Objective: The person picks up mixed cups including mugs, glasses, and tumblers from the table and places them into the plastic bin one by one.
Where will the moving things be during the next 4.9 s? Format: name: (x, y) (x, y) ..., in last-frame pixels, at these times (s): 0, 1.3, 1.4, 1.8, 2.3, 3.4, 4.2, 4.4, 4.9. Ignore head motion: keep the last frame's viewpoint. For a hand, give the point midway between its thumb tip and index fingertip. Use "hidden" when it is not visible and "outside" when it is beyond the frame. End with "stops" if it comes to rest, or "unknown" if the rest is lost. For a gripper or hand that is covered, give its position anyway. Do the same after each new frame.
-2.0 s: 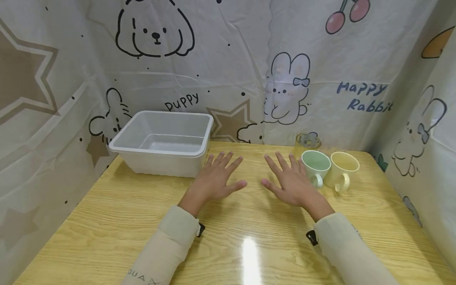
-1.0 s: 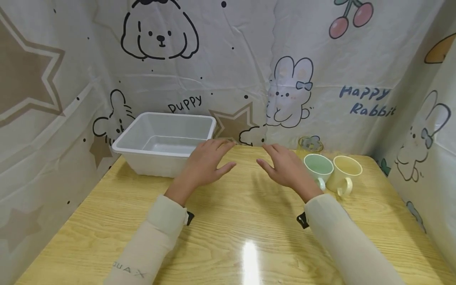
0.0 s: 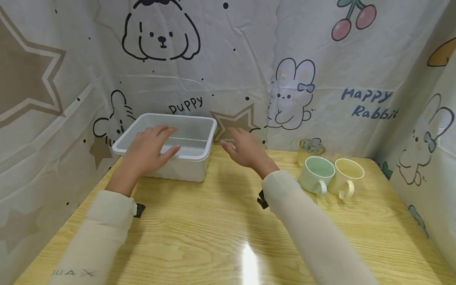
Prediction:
white plastic bin: (167, 146) (168, 146) (168, 146) (167, 147) (168, 147) (177, 148) (187, 150) (189, 150) (194, 151)
left hand: (179, 138) (119, 137) (119, 137) (122, 138) (123, 141) (132, 145) (141, 147) (144, 146) (149, 147)
right hand: (224, 136) (210, 141) (209, 142) (208, 142) (208, 144) (219, 144) (231, 145) (233, 146) (238, 147)

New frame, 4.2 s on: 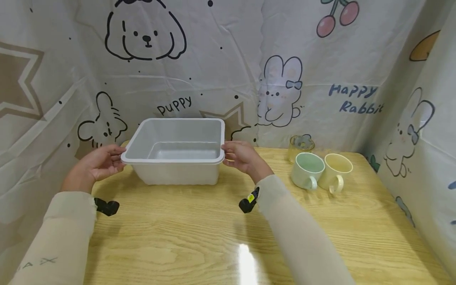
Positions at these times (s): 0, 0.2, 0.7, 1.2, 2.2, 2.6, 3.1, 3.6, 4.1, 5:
white plastic bin: (176, 151) (178, 151) (183, 152) (190, 153) (206, 155) (213, 156) (222, 157) (227, 161) (232, 167) (241, 179)
left hand: (129, 150) (131, 149) (137, 149) (143, 150) (161, 154) (167, 155) (175, 155) (180, 160) (184, 165) (188, 178)
right hand: (221, 144) (223, 145) (228, 146) (235, 148) (252, 151) (259, 153) (267, 154) (273, 160) (281, 166) (292, 179)

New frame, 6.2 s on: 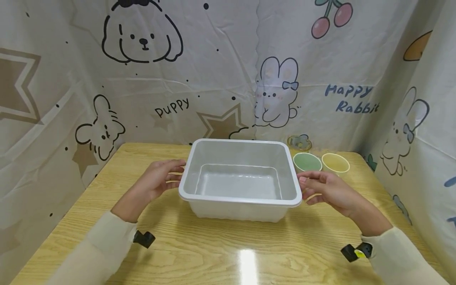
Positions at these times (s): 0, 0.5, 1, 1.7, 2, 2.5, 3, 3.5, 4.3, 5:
light green mug: (306, 167) (306, 167) (306, 167) (306, 167) (306, 169) (305, 169) (303, 167) (303, 155) (297, 125) (263, 113)
left hand: (187, 163) (191, 152) (195, 146) stops
right hand: (296, 179) (309, 173) (315, 179) (307, 181) (303, 180) (305, 180) (310, 178) (316, 168) (318, 134) (290, 118)

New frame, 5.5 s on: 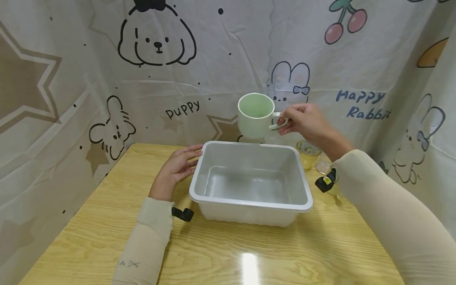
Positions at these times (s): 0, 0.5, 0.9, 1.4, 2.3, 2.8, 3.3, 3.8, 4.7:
light green mug: (256, 116) (234, 123) (225, 137) (222, 154) (224, 168) (226, 174) stops
right hand: (278, 119) (258, 126) (249, 136) (244, 149) (242, 161) (242, 167) (246, 170) (248, 174) (244, 168)

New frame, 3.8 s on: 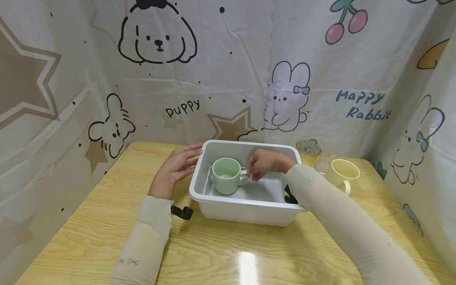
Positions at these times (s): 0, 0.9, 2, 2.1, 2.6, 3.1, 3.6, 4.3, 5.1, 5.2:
right hand: (248, 174) (244, 167) (262, 138) (268, 136) (298, 137) (330, 144) (352, 167) (346, 188) (341, 184) (341, 183)

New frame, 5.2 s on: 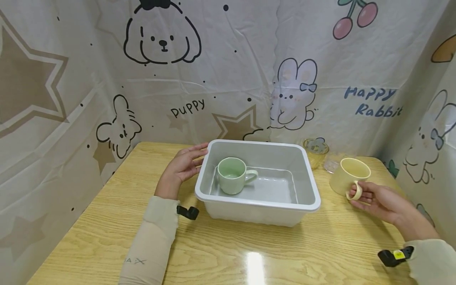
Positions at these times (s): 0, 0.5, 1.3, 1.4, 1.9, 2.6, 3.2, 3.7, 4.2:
pale yellow mug: (351, 177) (353, 177) (362, 167) (364, 165) (369, 154) (355, 141) (327, 134) (290, 141) (261, 155)
right hand: (350, 183) (357, 183) (367, 173) (369, 171) (376, 160) (368, 147) (345, 140) (312, 142) (284, 155)

